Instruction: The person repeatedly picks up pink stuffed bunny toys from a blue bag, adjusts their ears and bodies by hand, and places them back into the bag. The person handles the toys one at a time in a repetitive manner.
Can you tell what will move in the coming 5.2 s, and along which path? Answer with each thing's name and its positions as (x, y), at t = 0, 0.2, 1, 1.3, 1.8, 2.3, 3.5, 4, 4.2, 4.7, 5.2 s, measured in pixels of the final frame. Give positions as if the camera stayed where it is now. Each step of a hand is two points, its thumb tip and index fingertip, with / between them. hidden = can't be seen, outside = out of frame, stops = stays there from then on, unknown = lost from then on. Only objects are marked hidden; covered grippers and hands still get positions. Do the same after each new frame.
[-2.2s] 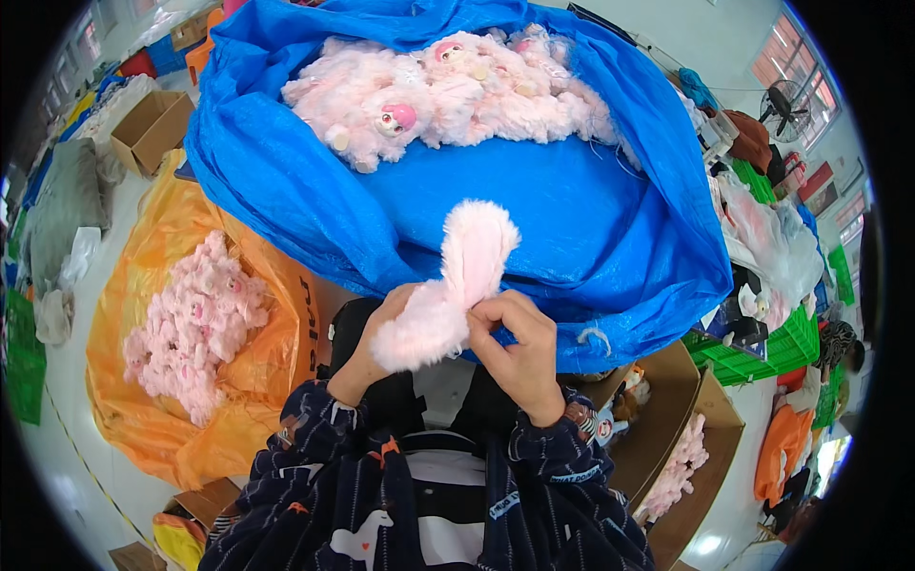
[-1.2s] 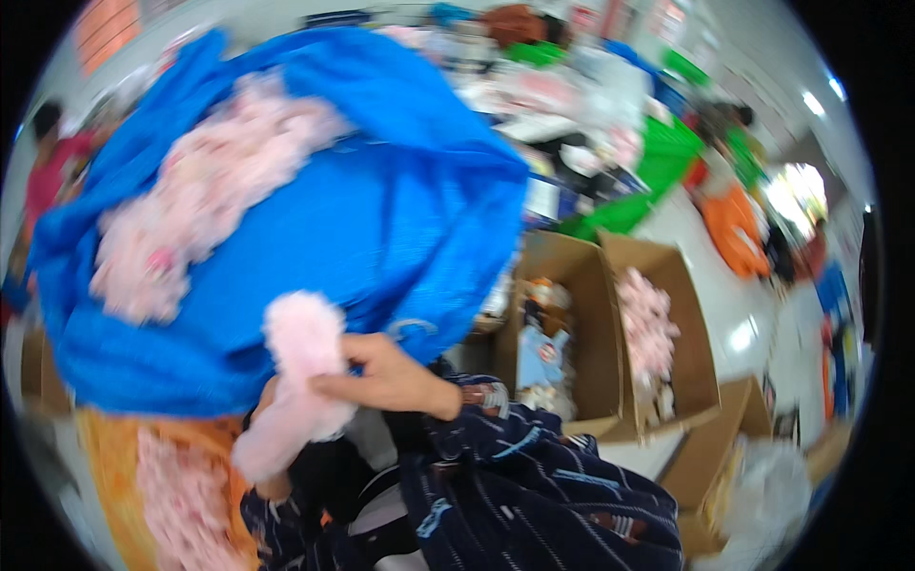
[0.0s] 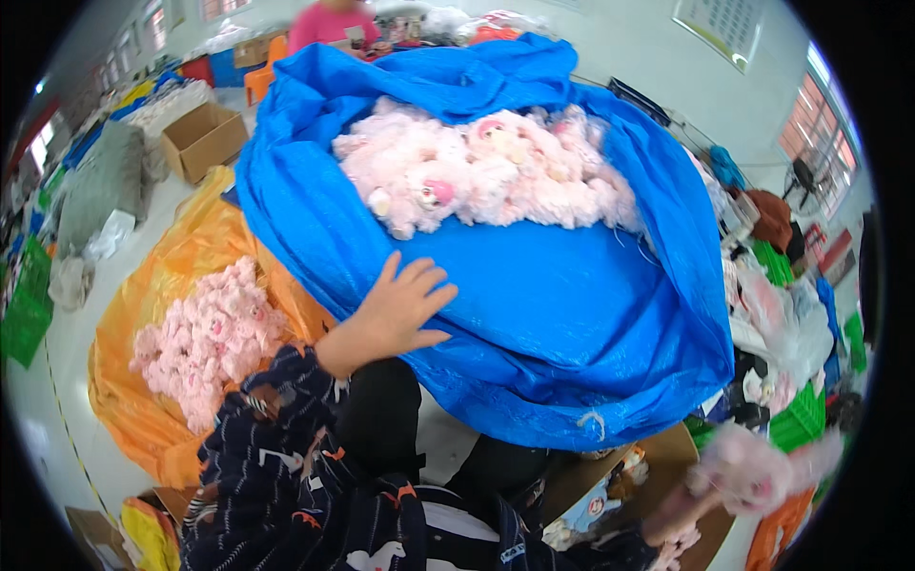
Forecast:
pink plush bunny: (426, 193) (426, 193) (426, 193) (453, 197) (435, 301) (450, 310) (434, 330) (473, 373) (481, 393) (482, 390) (472, 368)
large blue woven bag: (493, 264) (484, 260) (425, 246) (392, 250) (455, 262) stops
left hand: (443, 335)/(452, 290) (382, 313)/(393, 277) (396, 448)/(388, 445) (403, 383)/(391, 388) (437, 338)/(456, 326) (458, 365)/(462, 334) (436, 381)/(435, 349) (443, 424)/(450, 374) (442, 437)/(458, 395) (443, 433)/(457, 393) (430, 419)/(437, 369)
right hand: (719, 492)/(725, 473) (739, 493)/(749, 465) (395, 253)/(402, 230) (420, 242)/(424, 232) (464, 377)/(451, 364) (479, 373)/(483, 375) (419, 414)/(429, 403) (503, 373)/(504, 342) (489, 376)/(487, 348) (520, 361)/(516, 335) (448, 433)/(473, 367)

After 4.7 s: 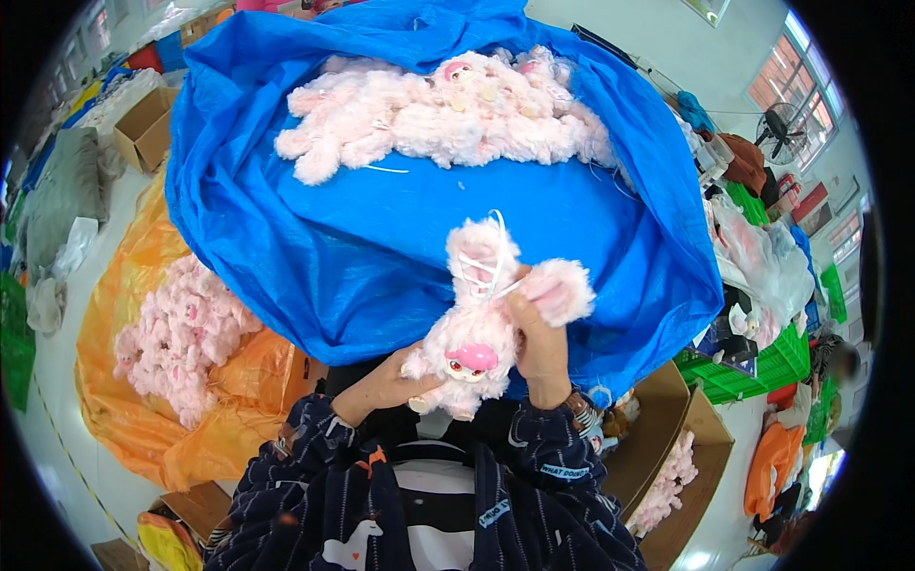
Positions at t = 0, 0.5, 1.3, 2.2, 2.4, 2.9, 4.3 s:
pink plush bunny: (479, 331) (466, 310) (458, 334) (450, 319) (461, 311) (616, 317) hidden
left hand: (443, 382)/(451, 340) (427, 370)/(427, 316) (434, 354)/(442, 326) (412, 288)/(410, 249) (405, 310)/(386, 253) (408, 265)/(407, 231) (354, 315)/(351, 310)
right hand: (515, 298)/(507, 272) (449, 382)/(466, 310) (443, 383)/(460, 323) (444, 378)/(448, 339) (453, 371)/(460, 328) (570, 360)/(587, 327) (377, 307)/(351, 281)

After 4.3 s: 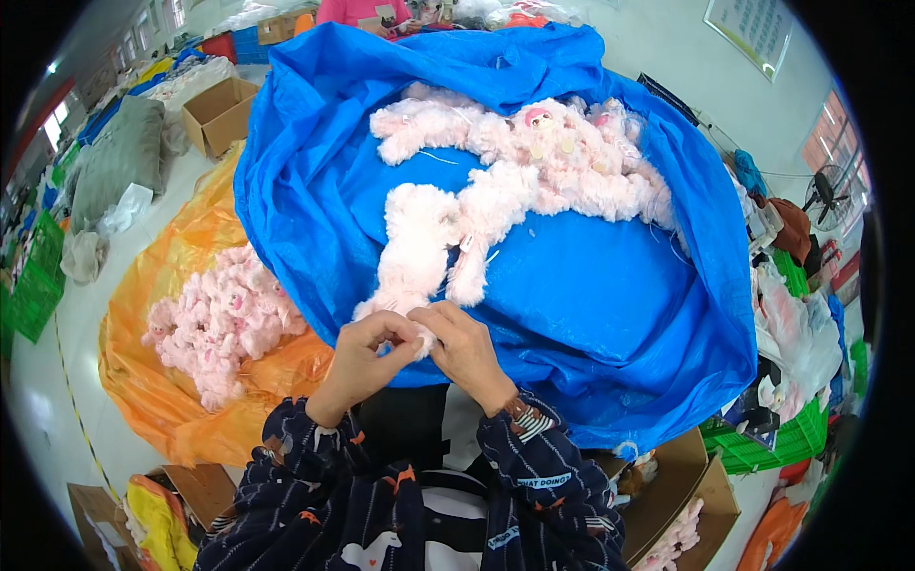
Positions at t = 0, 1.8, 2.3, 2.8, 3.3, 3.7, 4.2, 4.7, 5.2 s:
pink plush bunny: (410, 271) (472, 322) (515, 359) (523, 383) (532, 380) (528, 364) (524, 380) (534, 339) (501, 293)
left hand: (414, 344)/(411, 337) (491, 375)/(495, 331) (503, 416)/(510, 375) (491, 427)/(503, 396) (483, 429)/(500, 387) (490, 411)/(494, 363) (484, 419)/(493, 371) (492, 382)/(499, 338) (491, 357)/(494, 321)
right hand: (435, 339)/(415, 310) (526, 380)/(538, 354) (560, 366)/(555, 351) (543, 369)/(543, 344) (553, 358)/(547, 343) (506, 386)/(512, 364) (520, 385)/(521, 365) (579, 335)/(576, 312) (518, 376)/(531, 357)

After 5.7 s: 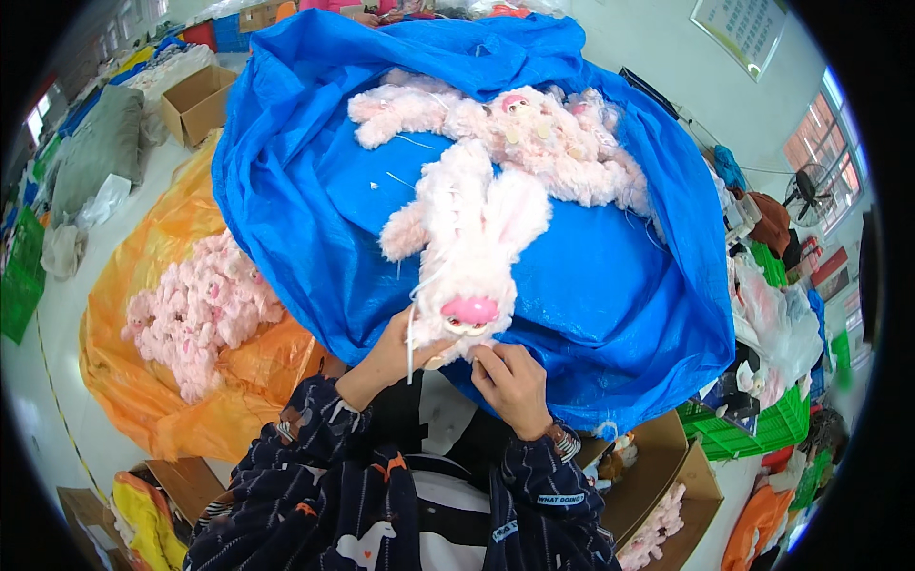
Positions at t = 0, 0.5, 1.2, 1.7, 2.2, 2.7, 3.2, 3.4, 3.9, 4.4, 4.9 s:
pink plush bunny: (466, 278) (226, 278) hidden hidden hidden hidden hidden hidden hidden hidden hidden
pink plush bunny: (422, 207) (422, 207) (487, 295) (485, 311) (469, 303) (478, 327) (471, 314) (491, 332) (495, 338) (498, 335) (463, 276)
left hand: (453, 343)/(448, 301) (365, 245)/(351, 213) (483, 365)/(491, 331) (453, 384)/(460, 333) (458, 364)/(462, 331) (450, 375)/(460, 338) (452, 364)/(461, 338) (458, 381)/(469, 348) (464, 390)/(475, 357) (466, 384)/(473, 348) (453, 340)/(460, 311)
right hand: (483, 364)/(482, 350) (467, 315)/(470, 297) (464, 328)/(494, 284) (466, 335)/(502, 296) (506, 341)/(503, 321) (513, 342)/(517, 331) (515, 370)/(511, 355) (533, 321)/(530, 301) (518, 318)/(520, 300) (557, 301)/(552, 293) (526, 329)/(534, 304)

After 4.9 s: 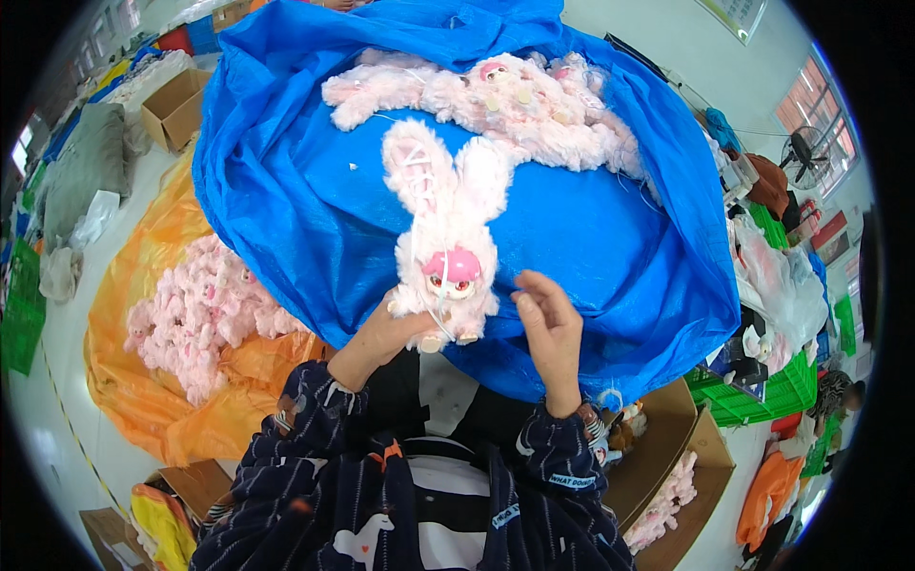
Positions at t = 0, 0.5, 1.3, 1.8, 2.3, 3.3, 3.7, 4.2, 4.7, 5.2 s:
pink plush bunny: (446, 250) (445, 247) (445, 257) (419, 257) (189, 244) hidden hidden hidden hidden hidden
pink plush bunny: (386, 87) (386, 87) (386, 87) (386, 87) (386, 87) (427, 200) (523, 292) (495, 327) (492, 341) (493, 346)
left hand: (443, 317)/(449, 286) (457, 317)/(466, 293) (455, 318)/(459, 296) (414, 322)/(410, 281) (339, 208)/(328, 173) (435, 283)/(419, 276) (454, 361)/(446, 328) (472, 391)/(485, 351) (466, 400)/(482, 354) (467, 404)/(482, 358)
right hand: (518, 301)/(525, 274) (495, 305)/(498, 291) (489, 322)/(488, 327) (492, 316)/(487, 308) (530, 280)/(522, 282) (491, 298)/(513, 261) (522, 294)/(523, 274) (510, 305)/(512, 273) (509, 305)/(510, 277) (515, 303)/(514, 281)

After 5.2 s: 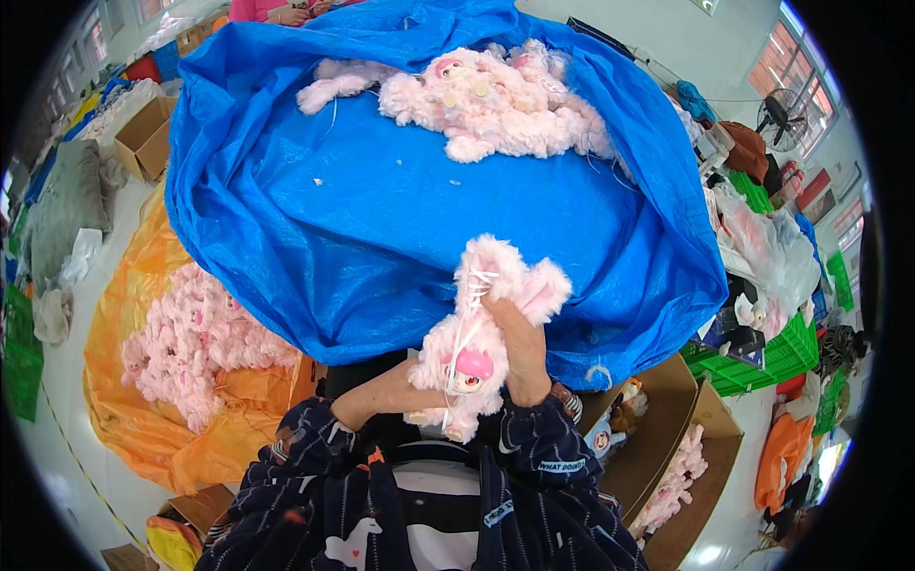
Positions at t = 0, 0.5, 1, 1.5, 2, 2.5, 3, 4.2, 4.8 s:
pink plush bunny: (472, 345) (439, 291) (403, 264) (418, 264) (411, 267) (383, 290) (399, 324) hidden hidden
large blue woven bag: (449, 193) (449, 193) (449, 193) (449, 193) (449, 193) (449, 193) (449, 193) (449, 193) (485, 184)
left hand: (453, 405)/(464, 358) (433, 356)/(437, 315) (427, 325)/(428, 291) (435, 319)/(439, 298) (418, 319)/(417, 286) (371, 285)/(376, 261) (390, 295)/(408, 291) (372, 286)/(364, 242) (384, 270)/(365, 261)
right hand: (488, 300)/(486, 277) (549, 285)/(548, 258) (451, 343)/(453, 323) (478, 318)/(473, 324) (468, 326)/(454, 317) (437, 363)/(440, 348) (438, 398)/(452, 360) (518, 260)/(521, 236) (731, 152)/(730, 151)

